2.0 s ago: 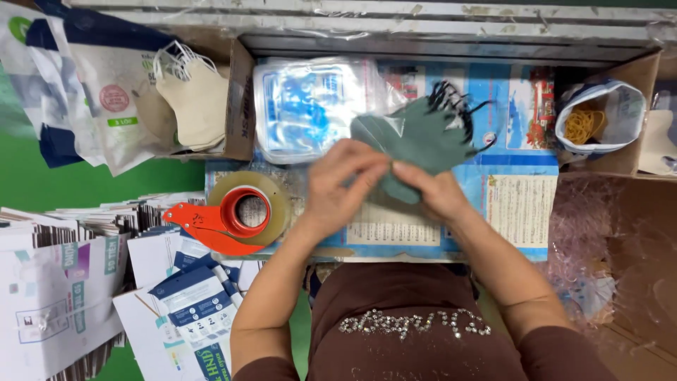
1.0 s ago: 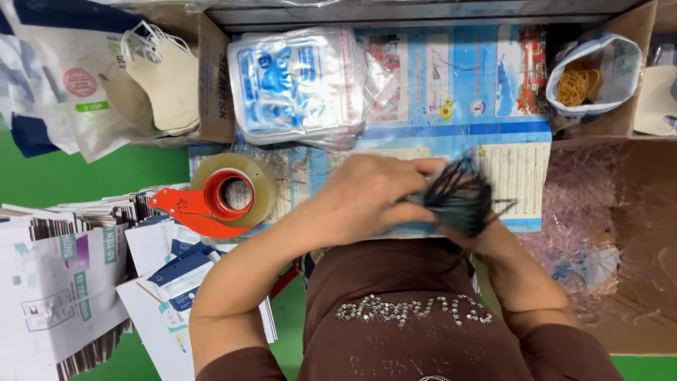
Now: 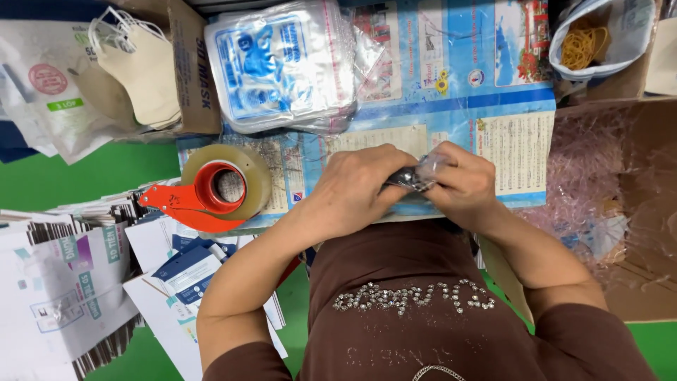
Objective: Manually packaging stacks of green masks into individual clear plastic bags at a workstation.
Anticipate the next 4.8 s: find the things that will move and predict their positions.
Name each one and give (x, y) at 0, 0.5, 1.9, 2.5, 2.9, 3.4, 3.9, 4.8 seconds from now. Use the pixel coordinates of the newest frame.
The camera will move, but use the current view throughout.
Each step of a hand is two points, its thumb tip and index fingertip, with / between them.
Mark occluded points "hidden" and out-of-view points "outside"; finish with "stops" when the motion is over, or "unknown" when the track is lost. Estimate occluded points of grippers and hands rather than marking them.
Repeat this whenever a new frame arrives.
stack of green masks: (410, 178) (422, 182) (409, 207) (397, 215) (415, 205) (517, 204) (465, 226) (455, 227)
clear plastic bag: (421, 175) (422, 173) (410, 198) (394, 204) (416, 193) (518, 193) (466, 223) (454, 225)
thin adhesive backing strip: hidden hidden (466, 130) (608, 142) outside hidden hidden hidden
left hand: (407, 189)/(408, 171) (379, 174)/(382, 164) (388, 181)/(394, 157) (396, 197)/(390, 139) (387, 176)/(394, 137) (438, 181)/(453, 152) (409, 194)/(426, 176) (371, 204)/(384, 205)
right hand: (418, 179)/(422, 172) (505, 119)/(527, 93) (510, 150)/(510, 146) (399, 147)/(398, 129) outside (585, 195)/(599, 183) (479, 202)/(474, 189) (528, 204)/(466, 207)

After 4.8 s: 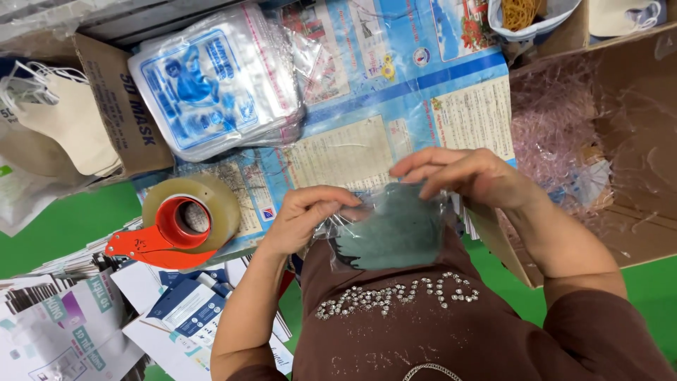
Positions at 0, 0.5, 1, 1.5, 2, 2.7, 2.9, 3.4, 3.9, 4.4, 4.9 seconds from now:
stack of green masks: (389, 230) (381, 237) (165, 78) hidden hidden hidden hidden hidden hidden hidden hidden
clear plastic bag: (387, 228) (379, 233) (155, 73) hidden hidden hidden hidden hidden hidden hidden hidden
stack of green masks: hidden hidden hidden outside outside outside outside (378, 136) (391, 135) (357, 163) (378, 151)
single green mask: hidden hidden hidden hidden hidden outside (317, 113) hidden hidden hidden hidden
left hand: (338, 203)/(353, 202) (329, 215)/(342, 219) (195, 134)/(159, 125) (245, 131)/(223, 102) outside (269, 11)/outside (294, 113)/(292, 58) (348, 160)/(363, 141) (354, 186)/(302, 125) (353, 176)/(334, 129) (282, 159)/(352, 163)
right hand: (483, 182)/(427, 193) (436, 214)/(421, 204) outside outside outside outside outside (420, 119)/(386, 83) (406, 156)/(403, 109) (375, 175)/(369, 117) (394, 169)/(392, 134)

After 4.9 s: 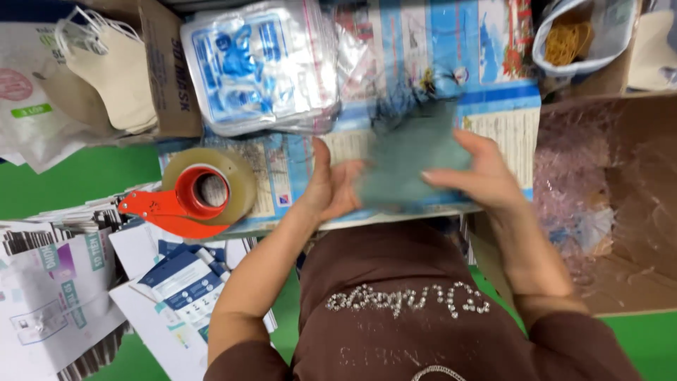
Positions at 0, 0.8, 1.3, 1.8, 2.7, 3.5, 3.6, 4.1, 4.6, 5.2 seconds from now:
stack of green masks: (413, 157) (403, 177) (404, 211) (333, 21) (389, 137) (367, 170) (368, 176) (362, 155) (381, 190) (363, 209)
clear plastic bag: hidden hidden hidden (239, 66) (303, 161) (366, 176) (367, 180) (370, 147) (374, 184) (356, 199)
thin adhesive backing strip: hidden hidden hidden hidden hidden hidden hidden hidden (422, 104) (357, 112)
left hand: (322, 149)/(387, 164) (390, 184)/(403, 152) (397, 200)/(411, 168) (278, 51)/(265, 41) (345, 171)/(335, 127) (377, 170)/(371, 134) (380, 173)/(371, 139) (344, 142)/(341, 134) (366, 156)/(365, 129) (368, 170)/(345, 105)
right hand: (428, 177)/(429, 142) (414, 172)/(413, 145) (411, 175)/(397, 140) (326, 62)/(326, 51) (370, 169)/(367, 135) (394, 172)/(387, 143) (397, 170)/(391, 150) (478, 103)/(514, 62) (462, 123)/(461, 124) (359, 136)/(356, 115)

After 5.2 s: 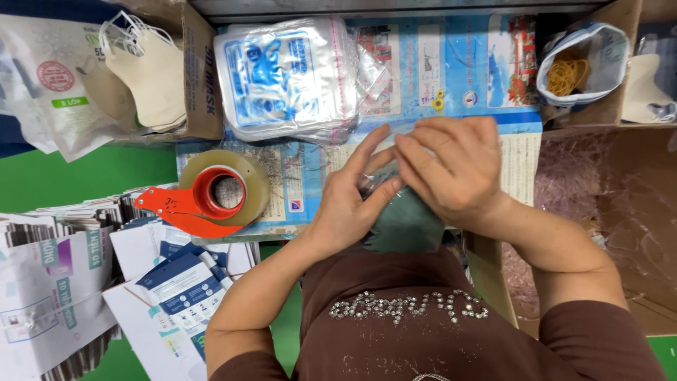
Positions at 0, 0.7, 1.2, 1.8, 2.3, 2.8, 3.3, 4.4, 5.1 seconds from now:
stack of green masks: (402, 217) (426, 203) (469, 226) (467, 234) outside outside outside hidden hidden
clear plastic bag: (400, 206) (429, 194) (471, 213) (467, 234) outside outside outside hidden hidden
left hand: (400, 185)/(383, 124) (405, 173)/(411, 162) (438, 195)/(448, 170) (395, 221)/(395, 220) (279, 54)/(266, 42) (439, 181)/(440, 174) (448, 173)/(449, 167) (508, 193)/(485, 99) (452, 163)/(456, 144)
right hand: (398, 151)/(401, 131) (601, 226)/(604, 220) (494, 213)/(495, 184) (490, 213)/(487, 202) (512, 115)/(513, 97) outside outside (510, 129)/(538, 41) (472, 136)/(512, 80)

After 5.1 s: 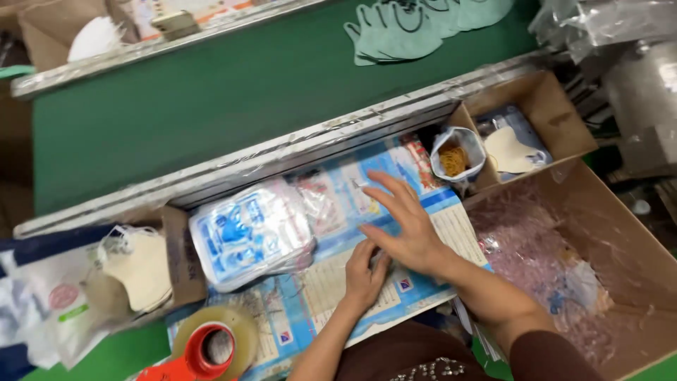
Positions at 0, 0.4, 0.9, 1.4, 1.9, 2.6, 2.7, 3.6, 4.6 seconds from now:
stack of green masks: (398, 34) (398, 34) (349, 26) (353, 163) (347, 206) (350, 222) (351, 226) (321, 259) (340, 276)
single green mask: hidden hidden hidden hidden hidden (329, 294) (329, 294) (320, 345) hidden
left hand: (383, 252)/(379, 237) (379, 251)/(376, 239) (371, 249)/(369, 237) (275, 226)/(304, 197) (321, 216)/(337, 218) (342, 253)/(337, 238) (340, 259)/(336, 246) (330, 269)/(325, 264) (336, 296)/(332, 253)
right hand: (364, 228)/(365, 189) (332, 99)/(340, 33) (372, 49)/(368, 22) (394, 171)/(387, 131) (390, 212)/(376, 185) (385, 238)/(371, 205) (387, 250)/(374, 204) outside/(335, 353) (361, 286)/(353, 236)

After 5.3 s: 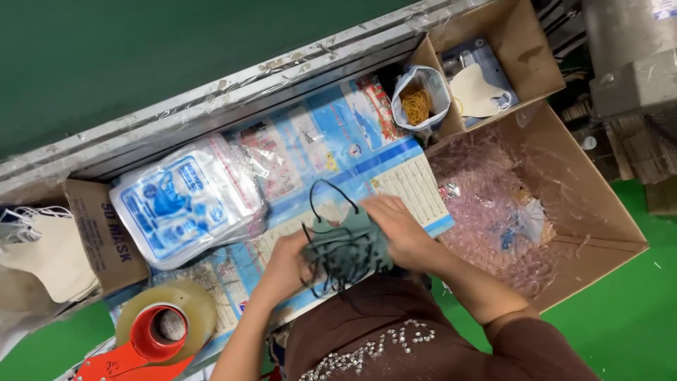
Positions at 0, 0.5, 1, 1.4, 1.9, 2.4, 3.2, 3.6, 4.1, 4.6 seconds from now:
stack of green masks: (347, 246) (344, 249) (340, 261) (337, 259) (270, 152) (273, 178) (321, 216) (325, 197) (365, 199) (372, 218)
clear plastic bag: hidden hidden hidden hidden (168, 213) (150, 224) (229, 269) (271, 249) (305, 224) (332, 244)
left hand: (327, 260)/(334, 234) (335, 245)/(343, 216) (327, 261)/(326, 231) (325, 260)/(323, 232) (201, 198)/(181, 191) (209, 224)/(202, 216) (250, 263)/(210, 227) (286, 244)/(258, 206) (315, 204)/(306, 196) (348, 236)/(350, 219)
right hand: (366, 239)/(359, 207) (346, 241)/(335, 203) (349, 243)/(336, 227) (346, 243)/(323, 217) (268, 178)/(264, 171) (270, 209)/(264, 188) (302, 246)/(291, 226) (331, 233)/(316, 201) (356, 222)/(355, 204) (364, 237)/(357, 216)

